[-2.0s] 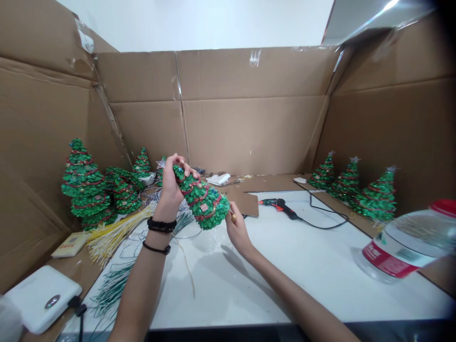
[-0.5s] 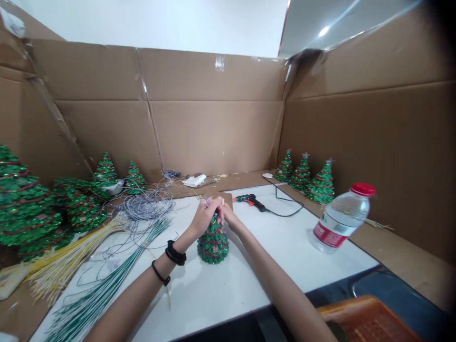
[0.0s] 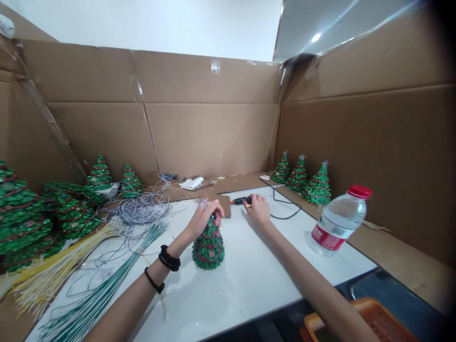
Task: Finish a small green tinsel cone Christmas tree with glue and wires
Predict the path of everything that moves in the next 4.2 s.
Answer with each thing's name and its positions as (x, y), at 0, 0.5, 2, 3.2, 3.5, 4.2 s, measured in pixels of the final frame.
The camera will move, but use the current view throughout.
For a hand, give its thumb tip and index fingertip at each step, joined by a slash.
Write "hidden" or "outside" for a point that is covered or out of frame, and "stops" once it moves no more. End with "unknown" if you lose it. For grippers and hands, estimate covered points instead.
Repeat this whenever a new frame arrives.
hot glue gun: (244, 200) (247, 201) (228, 187) stops
left hand: (219, 200)/(223, 217) (215, 199)/(222, 210) (208, 199)/(211, 200) stops
right hand: (246, 200)/(248, 198) (250, 205)/(256, 204) (228, 196)/(233, 186) (232, 196)/(236, 186) stops

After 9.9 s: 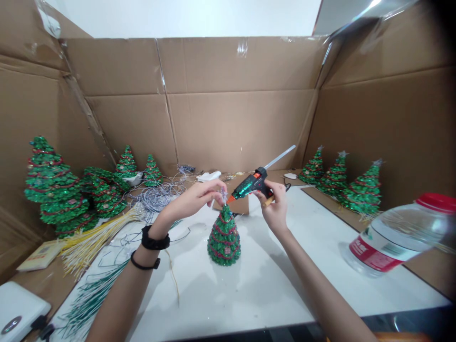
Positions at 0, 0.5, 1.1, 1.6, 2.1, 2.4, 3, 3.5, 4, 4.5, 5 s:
hot glue gun: (253, 183) (254, 182) (256, 181) (266, 198) (269, 203) stops
small wooden-handled tool: (270, 200) (271, 200) (270, 199) (257, 207) (240, 218) (240, 219) (237, 219) (242, 208) (247, 196) hidden hidden
left hand: (221, 194)/(227, 196) (221, 194)/(227, 196) (221, 193)/(226, 196) (219, 193)/(225, 196) (219, 195)/(225, 197) (220, 196)/(228, 199) (220, 195)/(229, 194) (226, 193)/(226, 194) (221, 191)/(223, 199) (224, 192)/(221, 203) (220, 193)/(219, 205)
right hand: (255, 190)/(260, 182) (257, 190)/(261, 182) (258, 189)/(263, 180) (268, 204)/(274, 202) (227, 221)/(214, 211) (227, 220)/(215, 213) (222, 220)/(218, 213) (238, 192)/(231, 193) (222, 180)/(216, 189) (226, 183)/(220, 200) (224, 187)/(221, 200)

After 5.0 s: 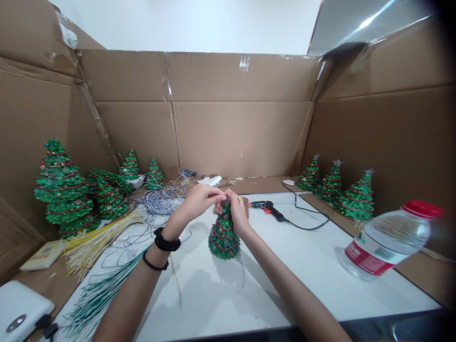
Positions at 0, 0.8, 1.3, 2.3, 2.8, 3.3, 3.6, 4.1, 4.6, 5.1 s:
small green tinsel Christmas tree: (224, 234) (223, 236) (225, 237) (224, 237) (240, 225) (254, 215) (261, 210) (230, 238) (226, 238) (225, 232)
silver star tree topper: (227, 196) hidden hidden (228, 204) (256, 198) (283, 192) (300, 189) (241, 201) (229, 202) (228, 198)
left hand: (224, 196)/(222, 208) (224, 197)/(223, 210) (223, 193)/(230, 195) (208, 205)/(216, 209) (228, 215)/(239, 219) (248, 233)/(249, 239) (241, 228)/(245, 241) (213, 222)/(218, 222) (205, 221)/(216, 212) (198, 218)/(207, 205)
right hand: (227, 191)/(224, 203) (226, 192)/(223, 196) (228, 192)/(223, 190) (221, 213)/(219, 206) unknown

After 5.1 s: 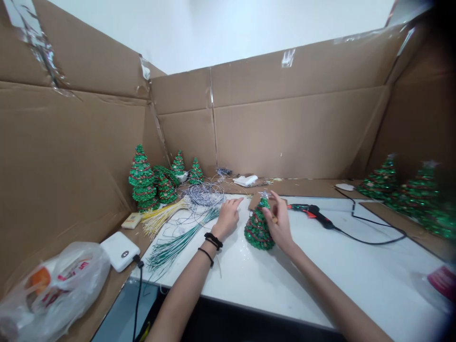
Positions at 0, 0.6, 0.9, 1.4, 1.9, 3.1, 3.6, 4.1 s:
small wooden-handled tool: hidden (231, 283) (231, 281) (234, 268) (234, 257) (269, 136) (295, 161) hidden
thin green wire strand: hidden hidden hidden hidden hidden (240, 174) (259, 170) (284, 209)
left hand: (234, 210)/(243, 199) (203, 205)/(210, 204) (210, 209)/(212, 211) (210, 208)/(211, 209) (210, 211)/(211, 213) (213, 210)/(215, 215) (245, 185)/(245, 180) (237, 211)/(240, 212)
right hand: (265, 208)/(269, 195) (218, 281)/(218, 274) (223, 276)/(225, 278) (222, 261)/(222, 267) (222, 247)/(221, 252) (256, 139)/(251, 140) (279, 158)/(277, 162) (332, 188)/(328, 191)

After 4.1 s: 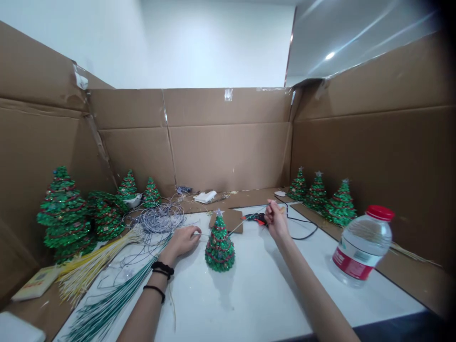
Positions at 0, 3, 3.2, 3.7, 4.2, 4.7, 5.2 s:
small wooden-handled tool: hidden hidden (295, 198) (236, 193) (238, 192) (238, 194) (241, 196)
thin green wire strand: (239, 225) (235, 186) (218, 189) stops
left hand: (197, 235)/(201, 235) (189, 184)/(187, 194) (198, 185)/(196, 194) (220, 190)/(216, 200) (215, 184)/(212, 199) (215, 185)/(208, 196) (214, 178)/(203, 198)

